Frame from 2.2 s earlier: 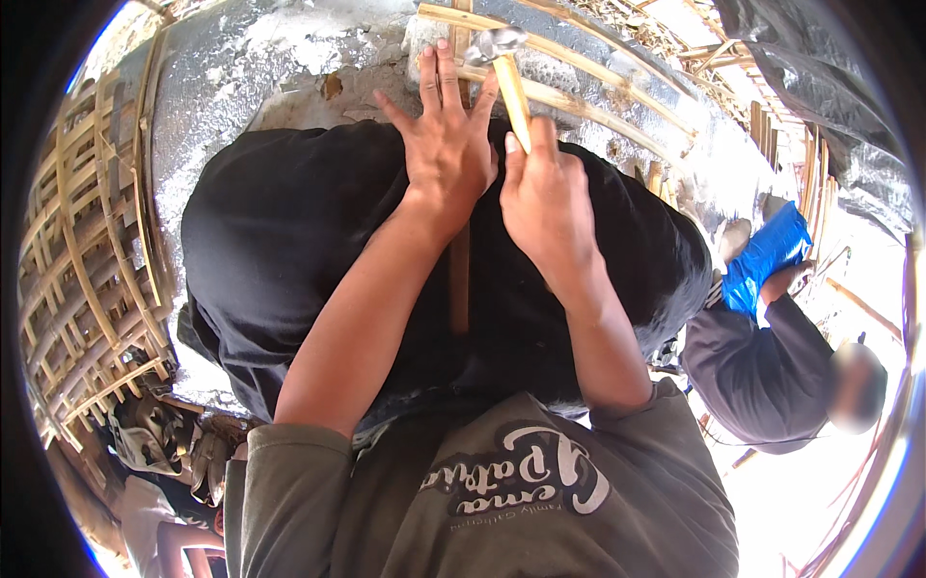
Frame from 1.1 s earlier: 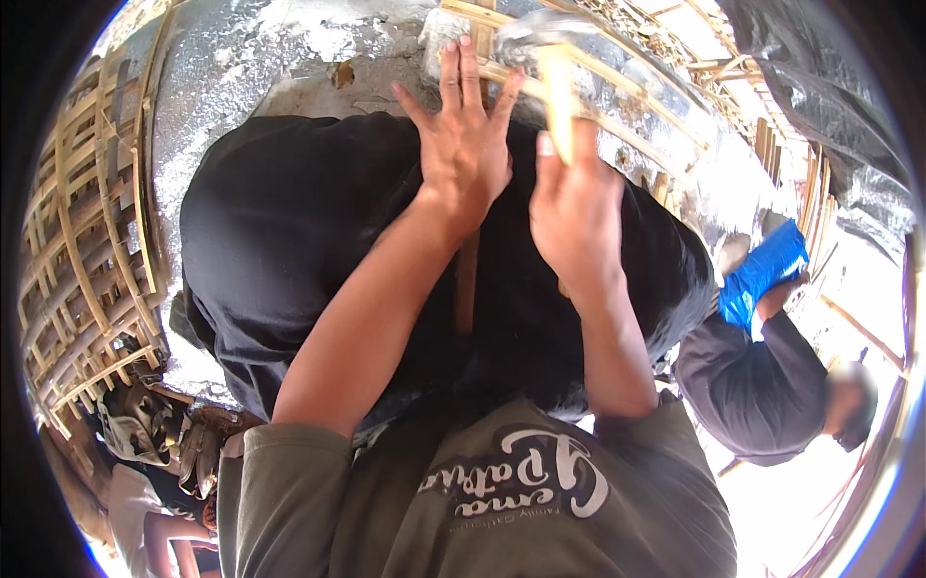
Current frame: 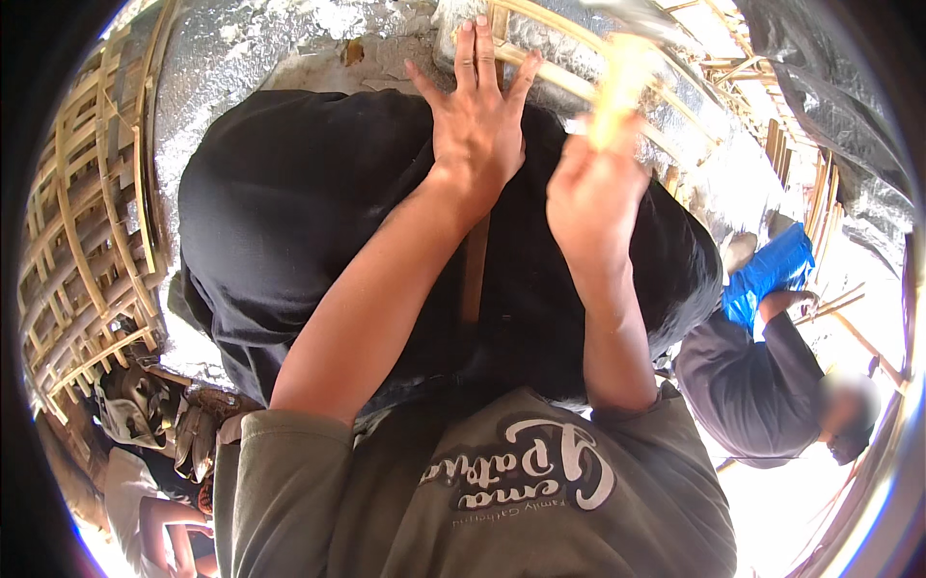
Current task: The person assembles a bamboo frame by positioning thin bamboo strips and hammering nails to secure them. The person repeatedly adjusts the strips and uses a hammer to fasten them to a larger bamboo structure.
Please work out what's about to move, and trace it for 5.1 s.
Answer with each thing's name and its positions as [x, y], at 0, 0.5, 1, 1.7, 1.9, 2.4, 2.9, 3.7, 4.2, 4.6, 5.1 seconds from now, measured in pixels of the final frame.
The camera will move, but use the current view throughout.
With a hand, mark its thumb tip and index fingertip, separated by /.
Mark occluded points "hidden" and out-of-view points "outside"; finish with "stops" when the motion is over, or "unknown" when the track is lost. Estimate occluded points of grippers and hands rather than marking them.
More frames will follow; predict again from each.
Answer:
claw hammer with wooden handle: [611, 113] [587, 101] [558, 104] [597, 94] [639, 109] [622, 105] [691, 119] [633, 96] [608, 96] [616, 119] [614, 116]
partly assembled bamboo strip frame: [596, 43] [620, 58] [614, 55] [627, 60] [609, 53] [600, 46] [612, 54] [598, 48] [622, 61] [632, 68] [645, 77]
left hand: [508, 118]/[528, 62] [510, 108]/[531, 56] [512, 111]/[532, 58] [508, 104]/[531, 53] [513, 112]/[534, 58] [510, 111]/[529, 56] [509, 121]/[535, 59] [510, 114]/[533, 59] [515, 118]/[536, 59] [518, 122]/[543, 59] [526, 119]/[534, 41]
right hand: [569, 130]/[591, 124] [566, 130]/[588, 117] [560, 123]/[574, 119] [576, 120]/[591, 111] [567, 124]/[586, 121] [567, 119]/[585, 114] [619, 116]/[624, 115] [596, 110]/[608, 114] [582, 107]/[580, 117] [602, 109]/[597, 127] [600, 104]/[593, 124]

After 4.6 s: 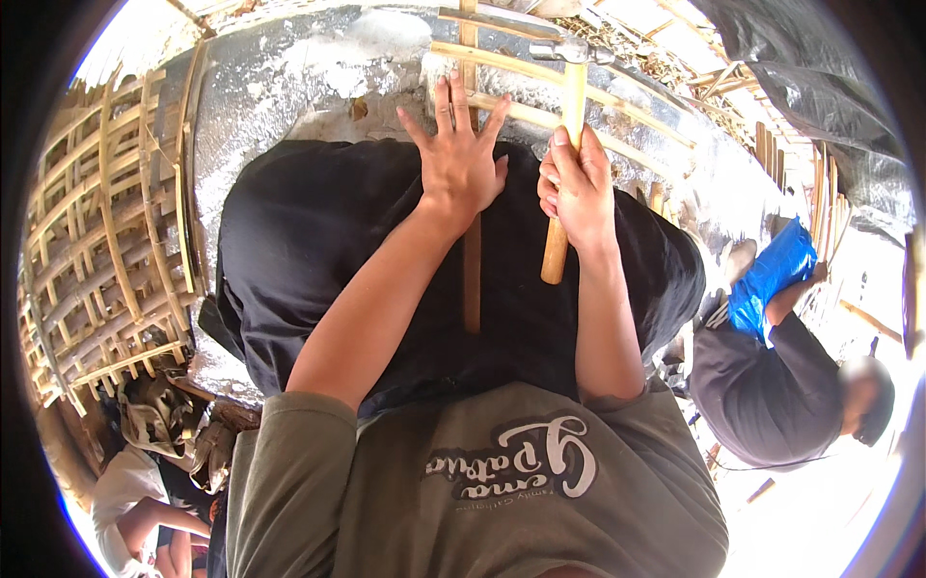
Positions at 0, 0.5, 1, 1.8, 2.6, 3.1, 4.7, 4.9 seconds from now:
claw hammer with wooden handle: [570, 137] [572, 136] [552, 135] [568, 131] [561, 135] [526, 137] [563, 142] [540, 136]
left hand: [501, 155]/[513, 97] [505, 151]/[499, 83] [475, 140]/[433, 73] [510, 163]/[498, 102] [502, 188]/[469, 129] [488, 171]/[451, 135] [498, 127]/[498, 150] [497, 123]/[497, 143]
right hand: [556, 131]/[556, 147] [557, 127]/[556, 146] [536, 133]/[538, 147] [553, 138]/[554, 143] [544, 143]/[548, 137] [520, 145]/[528, 154] [547, 142]/[550, 149] [530, 141]/[535, 138]

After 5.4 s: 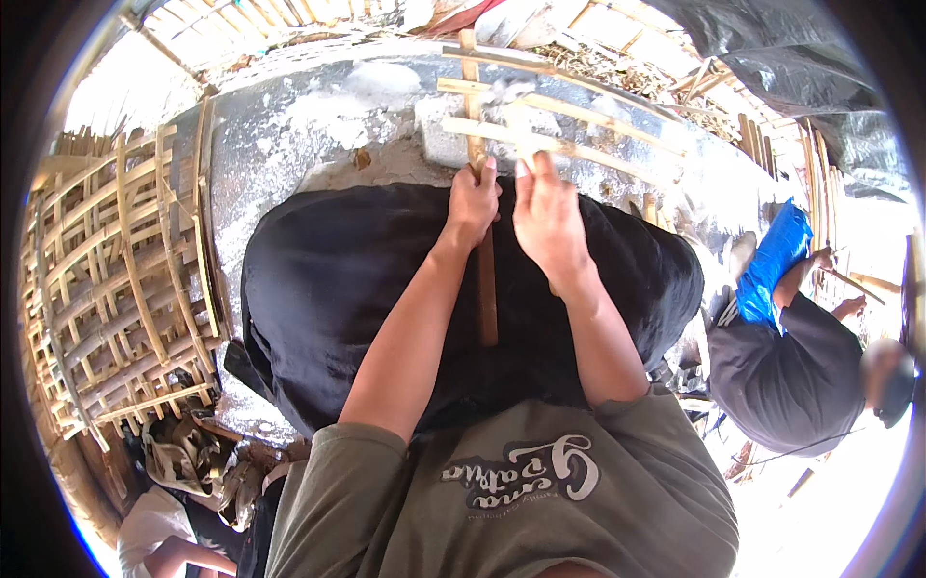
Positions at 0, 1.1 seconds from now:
claw hammer with wooden handle: [530, 162] [557, 141]

